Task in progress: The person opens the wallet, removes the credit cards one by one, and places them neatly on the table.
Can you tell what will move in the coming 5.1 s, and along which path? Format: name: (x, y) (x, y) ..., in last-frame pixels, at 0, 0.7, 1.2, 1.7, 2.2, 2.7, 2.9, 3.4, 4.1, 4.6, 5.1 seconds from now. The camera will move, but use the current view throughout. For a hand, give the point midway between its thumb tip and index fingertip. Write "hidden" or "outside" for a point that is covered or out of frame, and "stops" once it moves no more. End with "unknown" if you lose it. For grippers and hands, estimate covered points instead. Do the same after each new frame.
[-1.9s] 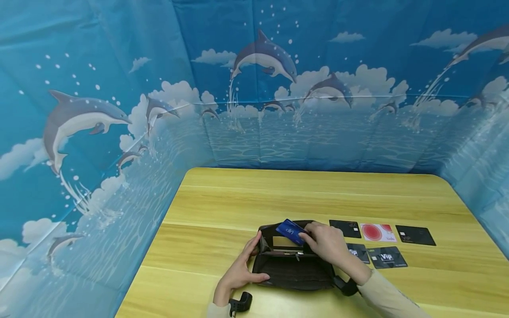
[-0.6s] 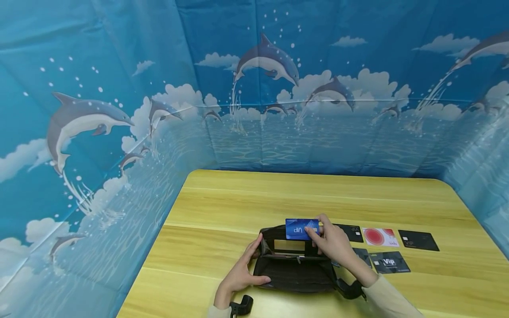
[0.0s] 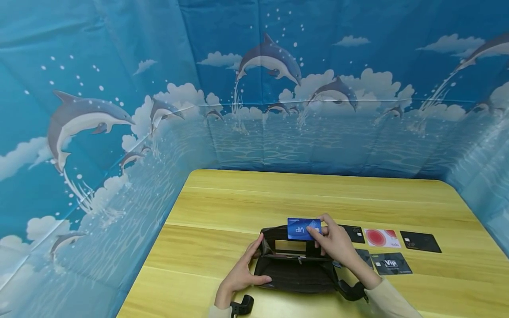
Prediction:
blue VIP card: (304, 230) (313, 230) (352, 226) (400, 237) (427, 251) (432, 260) (432, 260) (430, 261) (427, 261) stops
right hand: (317, 226) (329, 229) (368, 224) (419, 238) (445, 250) (451, 260) (452, 262) (458, 264) (454, 268) stops

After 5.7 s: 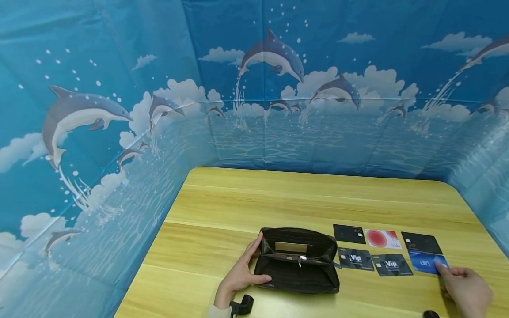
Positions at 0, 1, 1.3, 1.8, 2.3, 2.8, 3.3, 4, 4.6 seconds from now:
right hand: (453, 271) (454, 269) (439, 253) (382, 225) (338, 228) (314, 240) (309, 241) stops

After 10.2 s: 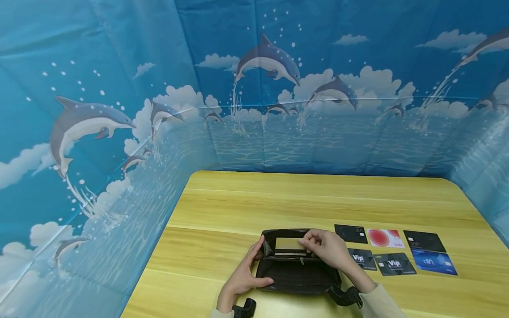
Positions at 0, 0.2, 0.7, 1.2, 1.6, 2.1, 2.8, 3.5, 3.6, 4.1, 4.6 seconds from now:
gold card with black stripe: (290, 246) (290, 247) (290, 238) (295, 235) (305, 232) (328, 230) (361, 242) (368, 273) (368, 281) stops
right hand: (309, 244) (309, 245) (311, 242) (313, 236) (322, 229) (345, 228) (379, 234) (382, 264) (383, 270) (382, 278) (384, 281)

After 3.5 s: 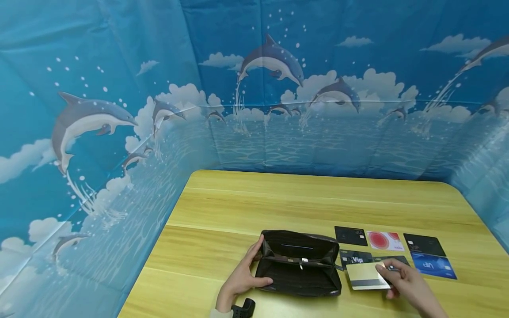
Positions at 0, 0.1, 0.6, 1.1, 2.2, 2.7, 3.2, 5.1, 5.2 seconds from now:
gold card with black stripe: (368, 276) (368, 283) (369, 286) (368, 285) (366, 283) stops
right hand: (383, 267) (383, 273) (382, 281) (383, 283) (384, 283) (385, 284) (385, 284) (384, 277) (381, 271)

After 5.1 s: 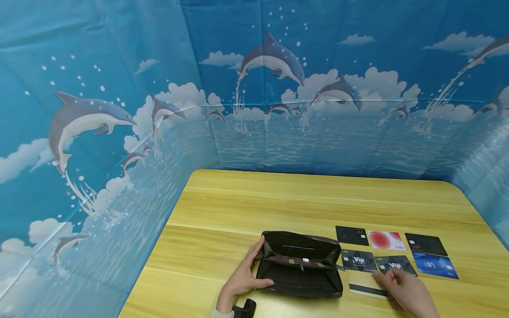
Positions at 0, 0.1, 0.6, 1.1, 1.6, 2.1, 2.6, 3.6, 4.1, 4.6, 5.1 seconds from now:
right hand: (385, 277) (382, 271) (342, 240) (312, 247) (312, 247) (312, 248) (312, 250) stops

